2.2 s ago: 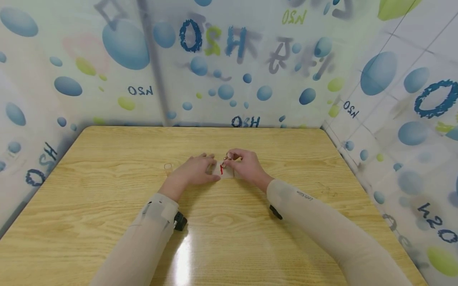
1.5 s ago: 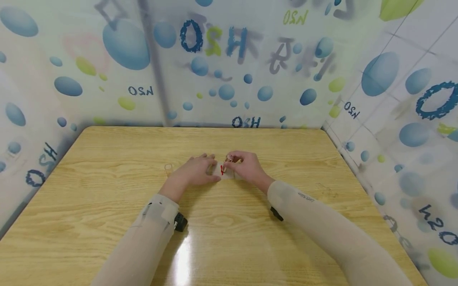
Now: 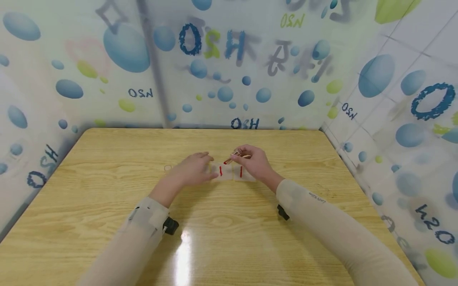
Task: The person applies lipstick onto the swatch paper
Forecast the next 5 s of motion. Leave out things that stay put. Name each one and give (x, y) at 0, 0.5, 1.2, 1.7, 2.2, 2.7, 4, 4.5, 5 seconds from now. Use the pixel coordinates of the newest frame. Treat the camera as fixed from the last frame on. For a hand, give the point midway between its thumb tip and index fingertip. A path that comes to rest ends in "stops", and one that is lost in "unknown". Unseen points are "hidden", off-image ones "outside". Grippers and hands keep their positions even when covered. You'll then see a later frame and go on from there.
red lipstick in silver tube: (233, 158) (228, 156) (215, 158) (207, 162) (206, 164) (205, 164) (203, 168) (202, 171) (203, 171)
left hand: (211, 167) (204, 180) (198, 197) (198, 205) stops
right hand: (228, 154) (223, 153) (211, 156) (201, 162) (200, 164) (199, 164) (197, 170) (196, 174) (196, 176)

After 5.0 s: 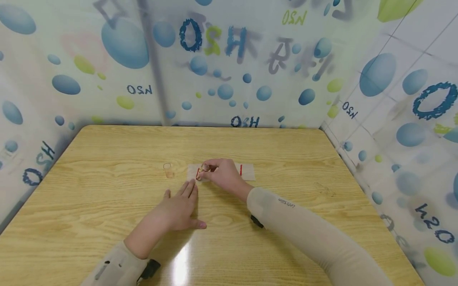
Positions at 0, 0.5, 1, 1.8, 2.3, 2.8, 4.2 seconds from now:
red lipstick in silver tube: (203, 170) (203, 167) (205, 164) (206, 163) (207, 158) (208, 149) (214, 164)
right hand: (196, 174) (197, 169) (198, 166) (199, 165) (201, 161) (203, 148) (215, 165)

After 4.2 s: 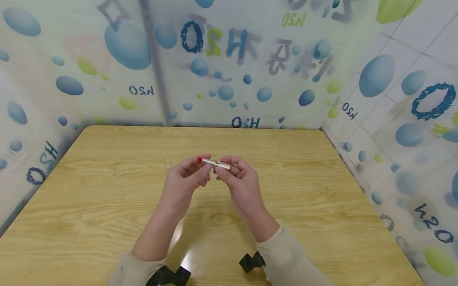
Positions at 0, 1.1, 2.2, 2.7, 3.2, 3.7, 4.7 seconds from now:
red lipstick in silver tube: (215, 164) (220, 171) (221, 173) (221, 170) (222, 168) stops
left hand: (207, 162) (213, 170) (212, 174) (212, 171) (212, 169) (213, 168) (216, 163)
right hand: (215, 165) (220, 173) (222, 175) (222, 172) (223, 170) stops

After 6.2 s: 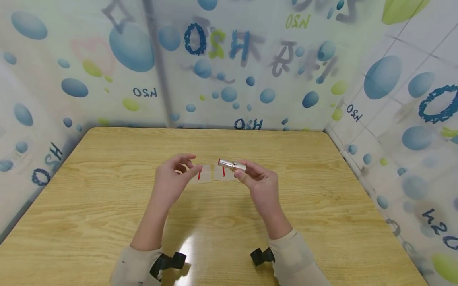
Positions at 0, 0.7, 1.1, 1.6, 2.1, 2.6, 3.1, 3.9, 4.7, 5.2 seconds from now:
clear plastic lipstick cap: hidden (172, 170) (173, 170) (171, 167) (172, 162) (183, 157) (195, 158) (211, 168) (217, 169) (216, 170)
left hand: (195, 162) (171, 166) (171, 166) (171, 164) (171, 159) (179, 156) (188, 157) (202, 166) (208, 169) (207, 169)

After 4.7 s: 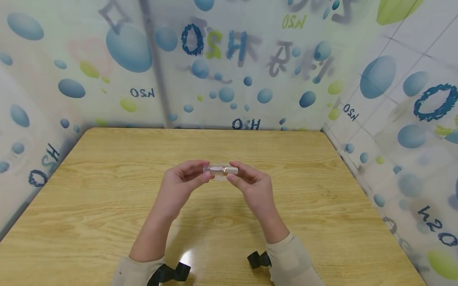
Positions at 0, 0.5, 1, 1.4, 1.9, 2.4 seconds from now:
red lipstick in silver tube: (225, 169) (223, 171) (221, 168) (217, 175) (216, 179) (217, 179)
right hand: (225, 170) (222, 171) (221, 170) (218, 174) (213, 177) (213, 171)

